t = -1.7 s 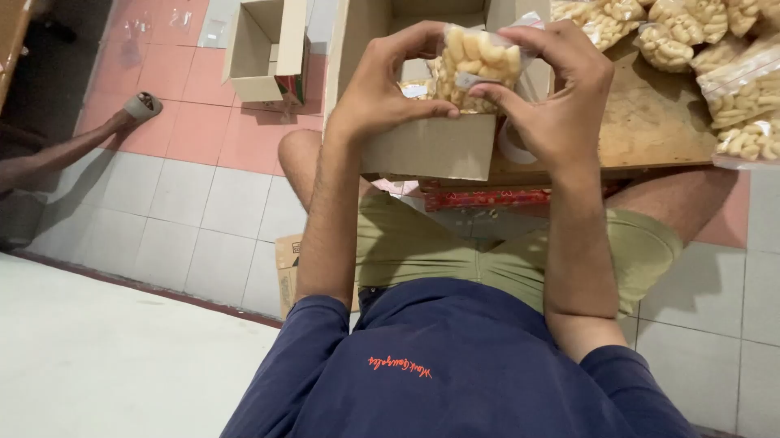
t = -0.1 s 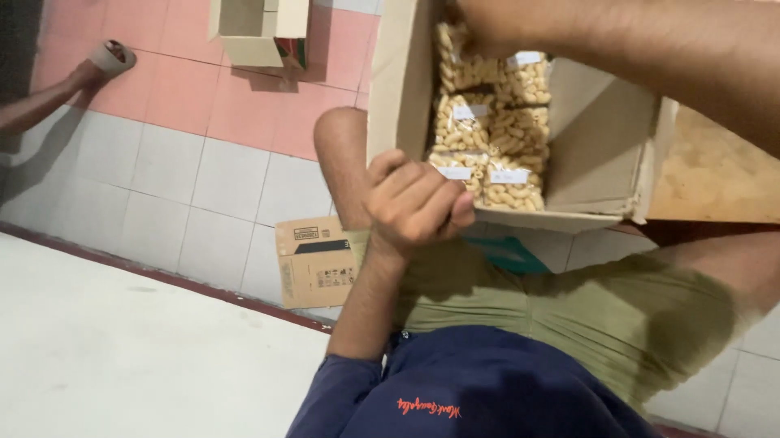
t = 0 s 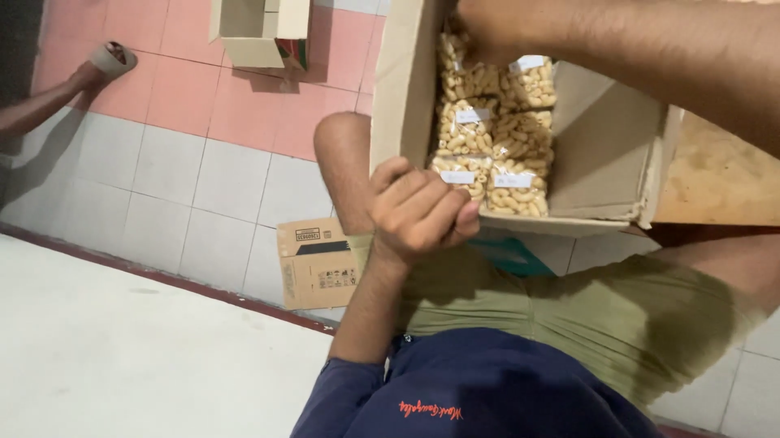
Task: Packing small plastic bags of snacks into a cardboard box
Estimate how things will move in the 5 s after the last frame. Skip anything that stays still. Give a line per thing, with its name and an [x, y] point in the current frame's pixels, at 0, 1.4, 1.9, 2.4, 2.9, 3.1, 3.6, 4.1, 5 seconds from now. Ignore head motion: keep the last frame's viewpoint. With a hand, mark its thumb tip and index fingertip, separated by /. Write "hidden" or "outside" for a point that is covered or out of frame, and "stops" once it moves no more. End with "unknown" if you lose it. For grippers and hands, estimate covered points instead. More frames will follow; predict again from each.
large open cardboard box: [524, 119] [556, 147] [570, 150] [572, 155] [584, 168] [598, 161] [586, 143] [590, 163] [575, 160]
clear bag of yellow snacks: [467, 67] [480, 86] stops
left hand: [474, 200]/[462, 200] [485, 210]/[466, 209] [472, 208]/[455, 218] [462, 214]/[450, 221] [460, 211]/[446, 228] [465, 209]/[451, 227] [455, 195]/[447, 211] [460, 207]/[448, 223] [454, 205]/[443, 215]
right hand: [468, 69]/[464, 39] [532, 73]/[539, 66] [577, 153]/[564, 109] [673, 168]/[655, 153] outside outside outside outside outside

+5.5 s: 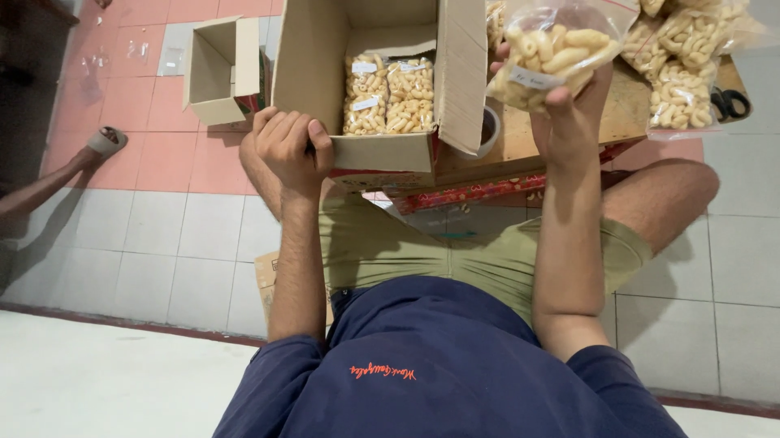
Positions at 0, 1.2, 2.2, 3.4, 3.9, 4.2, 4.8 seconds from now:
large open cardboard box: [380, 73] [317, 100] stops
clear bag of yellow snacks: [557, 58] [334, 43] [344, 33] [352, 54] [357, 55] [342, 48] [337, 47]
left hand: [307, 121]/[317, 142] [342, 42]/[342, 14] [359, 40]/[356, 6] [364, 47]/[371, 36] [364, 47]/[369, 37] [352, 36]/[360, 25] [339, 32]/[344, 29]
right hand: [556, 99]/[575, 20] [374, 13]/[386, 36] [371, 29]/[369, 19] [382, 21]/[384, 27] [381, 24]/[389, 28] [372, 30]/[363, 20] [363, 39]/outside

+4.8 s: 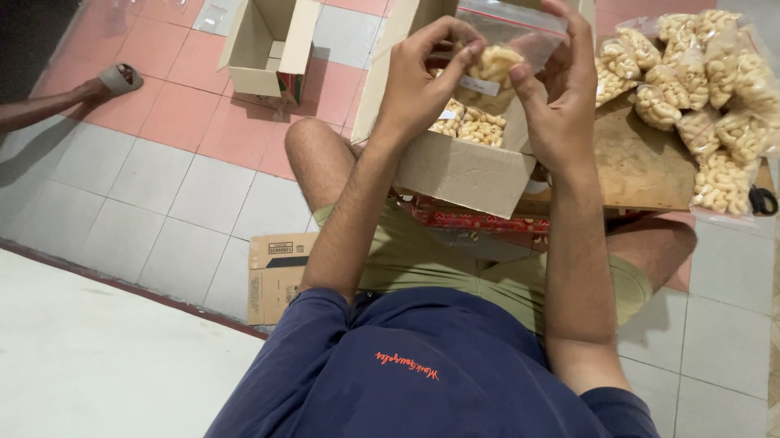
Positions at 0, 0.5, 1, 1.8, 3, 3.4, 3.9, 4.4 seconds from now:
clear bag of yellow snacks: [497, 63] [491, 60] [497, 57] [488, 66] [490, 69] [512, 55] [521, 49] [518, 48]
left hand: [473, 47]/[479, 47] [474, 35]/[468, 5] [498, 60]/[491, 43] [487, 55]/[485, 33] [491, 60]/[480, 20] [505, 85]/[485, 20] [509, 86]/[492, 26] [508, 83]/[493, 31]
right hand: [508, 62]/[541, 5] [488, 87]/[504, 27] [491, 81]/[509, 26] [464, 105]/[499, 33] [471, 103]/[496, 53] [492, 83]/[532, 36] [508, 73]/[555, 28] [508, 71]/[550, 30]

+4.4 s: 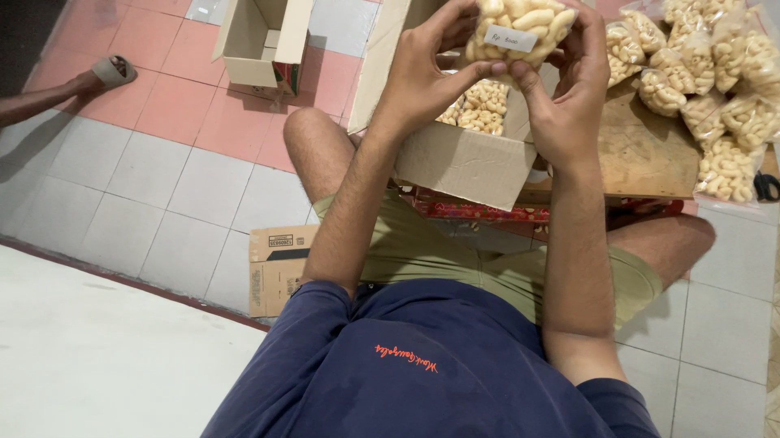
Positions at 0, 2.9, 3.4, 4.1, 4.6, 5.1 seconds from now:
large open cardboard box: [469, 97] [456, 56] [458, 54] [463, 39] [474, 30] [484, 40]
clear bag of yellow snacks: [518, 30] hidden [500, 38] [500, 38] [496, 30] [496, 30]
left hand: [508, 67]/[491, 12] [496, 118]/[467, 124] [492, 116]/[465, 123] [493, 113]/[462, 124] [490, 108]/[464, 118] [503, 100]/[476, 90]

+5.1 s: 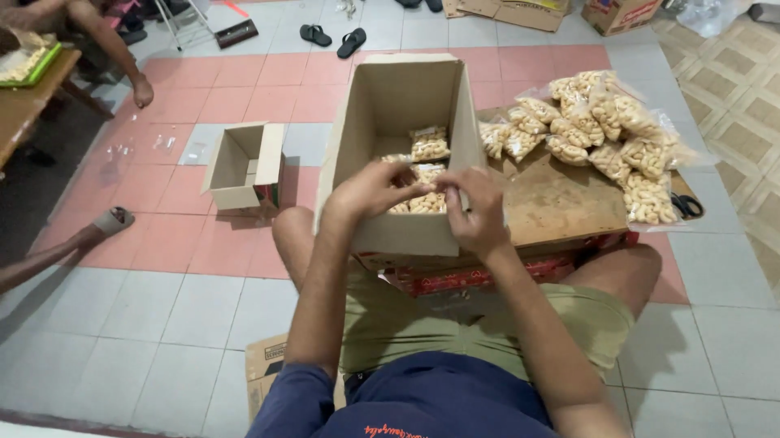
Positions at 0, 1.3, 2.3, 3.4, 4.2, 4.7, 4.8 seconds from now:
clear bag of yellow snacks: [575, 88] [575, 88] [575, 88] [557, 81] [404, 132] [415, 139] [413, 136]
left hand: [432, 188]/[413, 183] [427, 176]/[420, 172] [429, 172]/[422, 175] [424, 174]/[417, 174] [409, 149]/[402, 136] [408, 147]/[397, 131] [401, 142]/[396, 132]
right hand: [449, 189]/[434, 186] [459, 177]/[441, 183] [482, 156]/[473, 148] [578, 80]/[575, 71] [416, 119]/[410, 114] [423, 120]/[420, 122] [422, 121]/[418, 123]

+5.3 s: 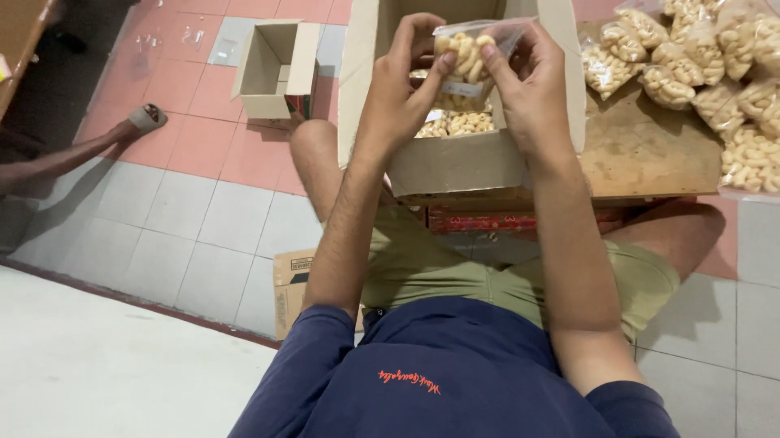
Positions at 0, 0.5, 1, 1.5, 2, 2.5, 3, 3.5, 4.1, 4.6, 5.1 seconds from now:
clear bag of yellow snacks: [472, 61] [469, 66] [465, 66] [469, 72] [473, 74] [470, 74] [461, 69] [460, 69] [462, 68] [454, 67] [449, 69]
left hand: [453, 52]/[445, 31] [456, 56]/[443, 44] [446, 49]/[441, 40] [447, 51]/[444, 57] [441, 60]/[445, 52] [440, 59]/[444, 60] [440, 46]/[440, 47] [454, 51]/[451, 51] [455, 53]/[450, 60] [439, 47]/[436, 42] [432, 40]/[433, 48]
right hand: [482, 42]/[482, 37] [484, 46]/[480, 40] [487, 38]/[482, 35] [491, 39]/[488, 42] [483, 49]/[487, 43] [481, 48]/[484, 43] [466, 54]/[467, 50] [468, 57]/[466, 53] [480, 47]/[479, 36] [480, 53]/[497, 55] [457, 83]/[450, 36]

